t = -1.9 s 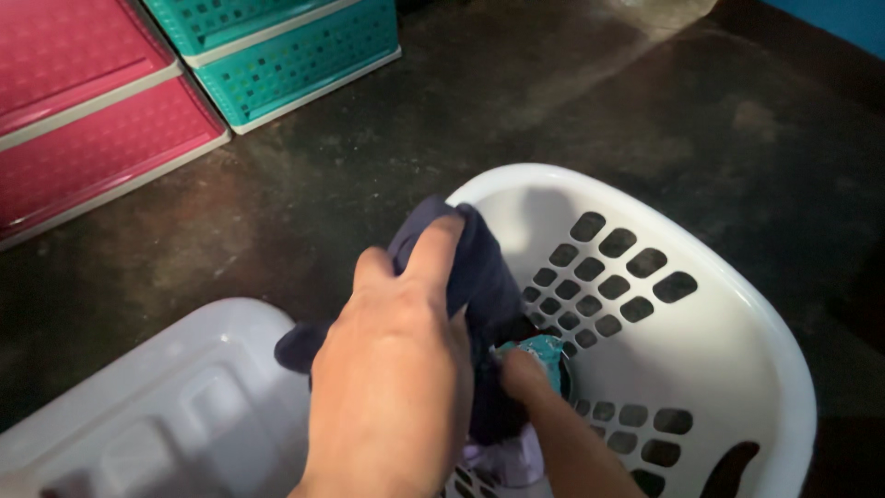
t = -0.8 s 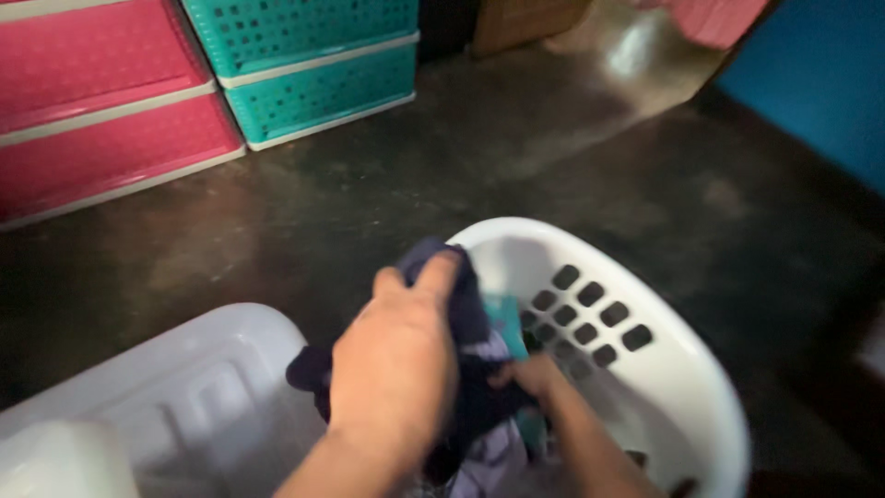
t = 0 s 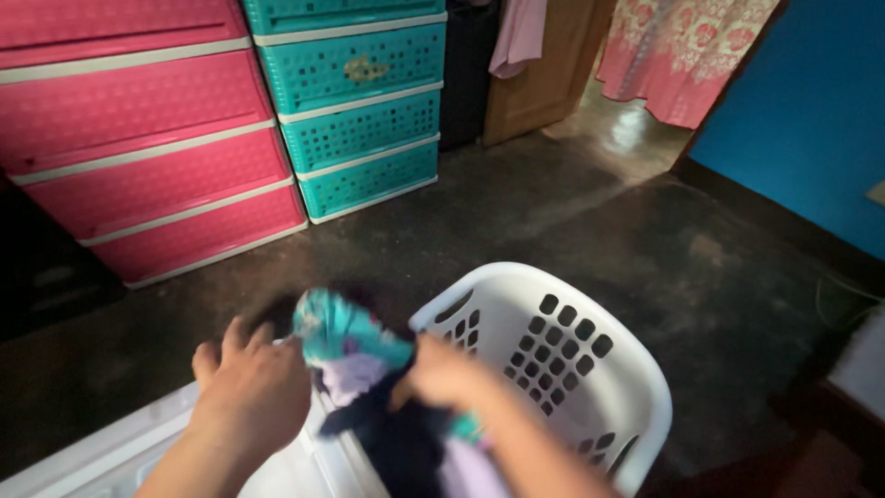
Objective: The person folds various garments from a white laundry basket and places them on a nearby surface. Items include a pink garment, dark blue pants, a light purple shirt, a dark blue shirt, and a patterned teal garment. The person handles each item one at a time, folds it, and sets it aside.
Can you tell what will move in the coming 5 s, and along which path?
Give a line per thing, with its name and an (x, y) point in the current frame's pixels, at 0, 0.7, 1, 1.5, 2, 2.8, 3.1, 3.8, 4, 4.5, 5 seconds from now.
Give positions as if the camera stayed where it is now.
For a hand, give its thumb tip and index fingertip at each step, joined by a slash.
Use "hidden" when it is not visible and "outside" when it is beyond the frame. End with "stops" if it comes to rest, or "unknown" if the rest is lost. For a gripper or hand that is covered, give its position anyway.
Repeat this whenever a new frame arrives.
pink shorts: hidden (473, 418) (473, 418) (469, 414) (464, 390) (261, 462) hidden hidden hidden hidden hidden
dark navy shirt: (398, 443) (404, 433) (442, 396) (434, 335) (416, 412) hidden hidden hidden hidden hidden hidden
teal patterned garment: (346, 332) (332, 344) (319, 356) (315, 355) (324, 344) outside hidden hidden hidden hidden hidden
light purple shirt: (463, 463) (361, 364) hidden hidden hidden hidden hidden (386, 348) stops
left hand: (305, 382)/(296, 348) (406, 378)/(403, 349) (420, 401)/(419, 370) (435, 349)/(417, 349) (418, 368)/(413, 339) (249, 273)/(249, 226) unknown
right hand: (402, 401)/(425, 374) (468, 351)/(476, 352) (471, 392)/(477, 389) (473, 422)/(477, 413) (481, 370)/(471, 366) (281, 291)/(271, 205) (188, 321)/(230, 239) unknown

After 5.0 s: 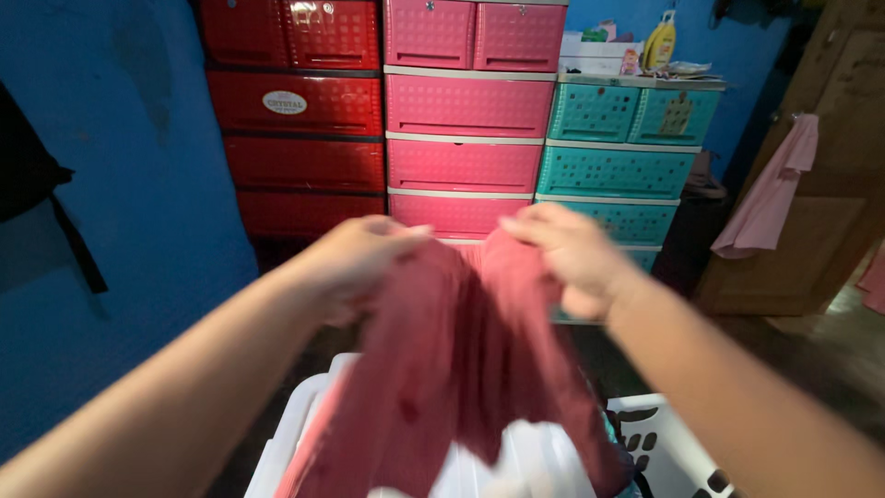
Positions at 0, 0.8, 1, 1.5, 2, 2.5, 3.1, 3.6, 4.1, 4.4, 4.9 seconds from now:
pink shorts: (449, 346) (434, 344) (429, 396) (431, 407) (439, 401) (447, 420) (435, 410) (38, 476) hidden hidden (733, 425)
left hand: (425, 235)/(422, 250) (415, 364)/(425, 371) (402, 439)/(410, 444) (380, 392)/(371, 401) (386, 346)/(386, 365) (396, 403)/(379, 408) (369, 368)/(379, 385) outside unknown
right hand: (512, 226)/(507, 233) (482, 384)/(477, 379) (498, 444)/(482, 448) (468, 394)/(490, 373) (476, 347)/(479, 348) (492, 401)/(509, 390) (451, 385)/(451, 391) (159, 404)/(136, 427) unknown

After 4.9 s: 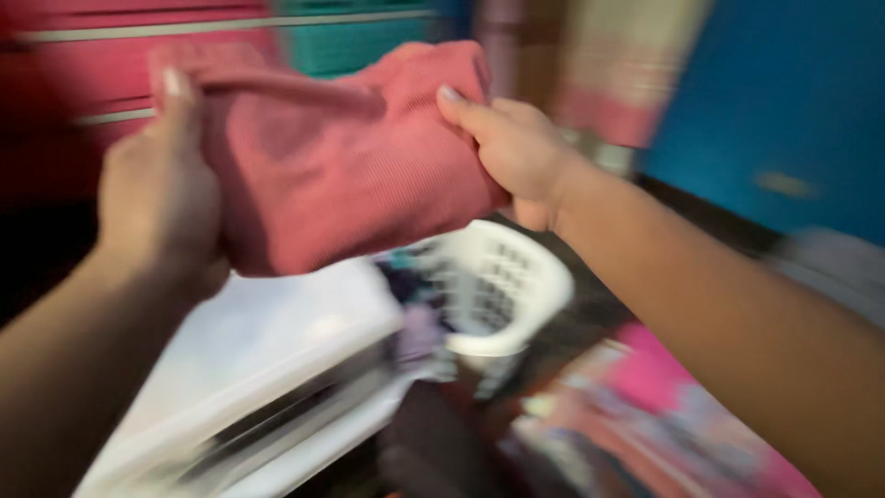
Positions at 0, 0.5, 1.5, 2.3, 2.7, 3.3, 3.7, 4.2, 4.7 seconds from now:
pink shorts: (346, 155) (617, 197) (722, 255) (718, 352) (732, 357) (732, 357) (732, 357) hidden hidden
dark navy shirt: (404, 281) (404, 281) (404, 281) (404, 281) (404, 281) (407, 301) (378, 282) (354, 199) (266, 176)
light purple shirt: (418, 336) (418, 336) (418, 336) (418, 336) (418, 336) (418, 336) (410, 330) (379, 276) (379, 276)
left hand: (158, 74)/(229, 108) (538, 114)/(564, 149) (702, 189)/(696, 207) (671, 343)/(702, 330) (647, 280)/(656, 263) (385, 295)/(385, 290) (361, 286)/(370, 278) (327, 196)/(337, 183) (177, 129)/(182, 107)
right hand: (441, 94)/(416, 106) (743, 147)/(702, 147) (824, 226)/(848, 203) (775, 366)/(779, 365) (714, 285)/(720, 261) (437, 262)/(431, 241) (411, 333)/(411, 287) (393, 358)/(389, 347) (390, 255)/(385, 261)

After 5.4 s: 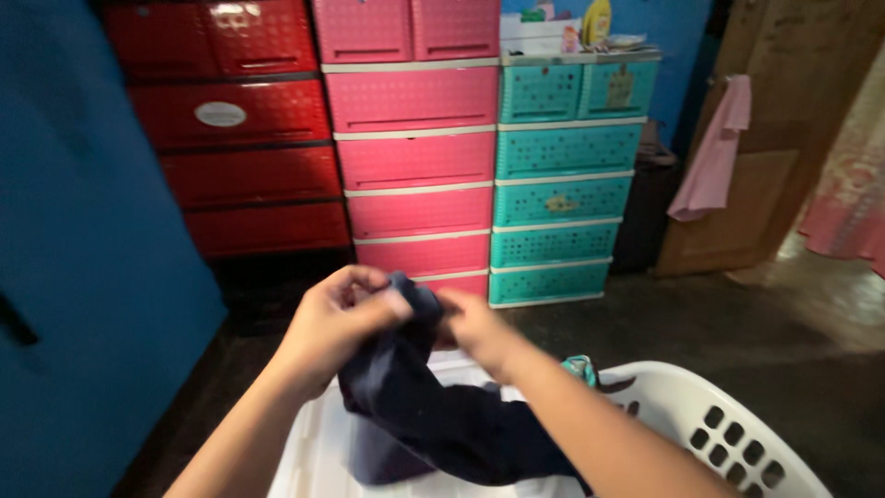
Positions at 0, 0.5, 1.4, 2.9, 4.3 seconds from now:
dark navy shirt: (422, 401) (402, 335) (392, 421) (327, 261) (382, 439)
left hand: (387, 305)/(384, 291) (344, 263)/(341, 251) (393, 339)/(385, 299) (122, 150)/(130, 128) (260, 444)/(234, 447)
right hand: (429, 316)/(418, 304) (433, 247)/(441, 240) (448, 350)/(438, 325) (599, 207)/(603, 192) (450, 375)/(454, 362)

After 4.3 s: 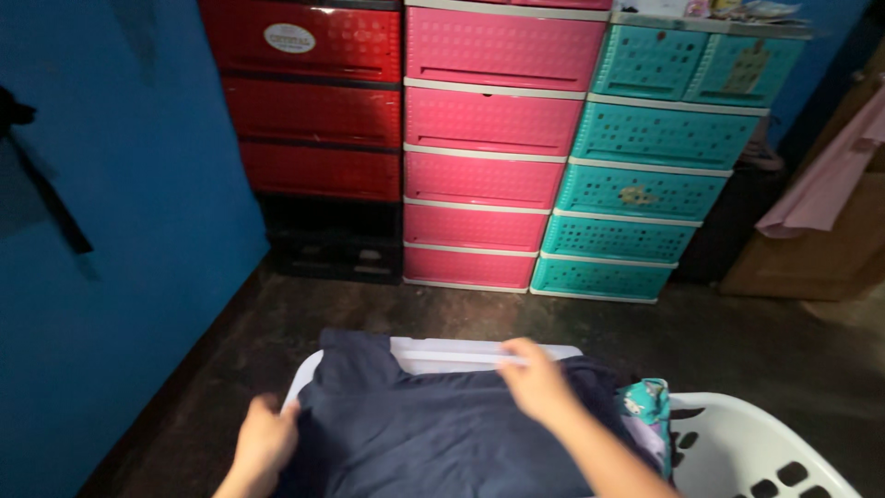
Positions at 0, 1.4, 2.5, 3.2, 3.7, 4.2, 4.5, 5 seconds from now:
dark navy shirt: (436, 432) (463, 322) (465, 406) (466, 412) (491, 463) (472, 449) (468, 460) (468, 446)
left hand: (297, 399)/(272, 396) (335, 179)/(362, 133) (448, 362)/(441, 316) (409, 473)/(420, 429) (418, 441)/(424, 432) (429, 466)/(414, 410) (467, 429)/(448, 385) (426, 411)/(397, 408)
right hand: (503, 366)/(507, 352) (571, 274)/(553, 232) (539, 485)/(531, 461) (532, 491)/(509, 441) (583, 467)/(563, 441) (518, 462)/(541, 414) (478, 415)/(502, 378) (493, 413)/(539, 415)

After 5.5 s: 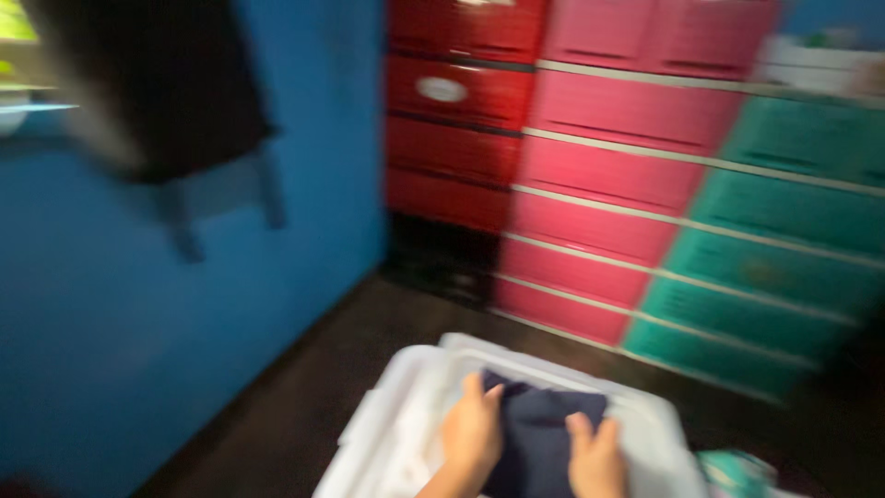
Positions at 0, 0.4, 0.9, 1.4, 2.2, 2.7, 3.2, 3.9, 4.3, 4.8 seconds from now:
dark navy shirt: (536, 436) (340, 307) hidden hidden hidden hidden hidden hidden hidden hidden
teal patterned garment: (736, 474) (736, 474) (736, 474) (736, 474) (736, 474) (736, 474) (736, 474) outside outside outside
light purple shirt: (742, 492) (742, 492) (742, 492) (742, 492) (742, 492) (742, 492) (742, 492) (742, 492) (742, 492) (860, 456)
left hand: (496, 384)/(479, 377) (191, 229)/(157, 224) unknown
right hand: (572, 411)/(602, 415) (398, 258)/(432, 240) unknown

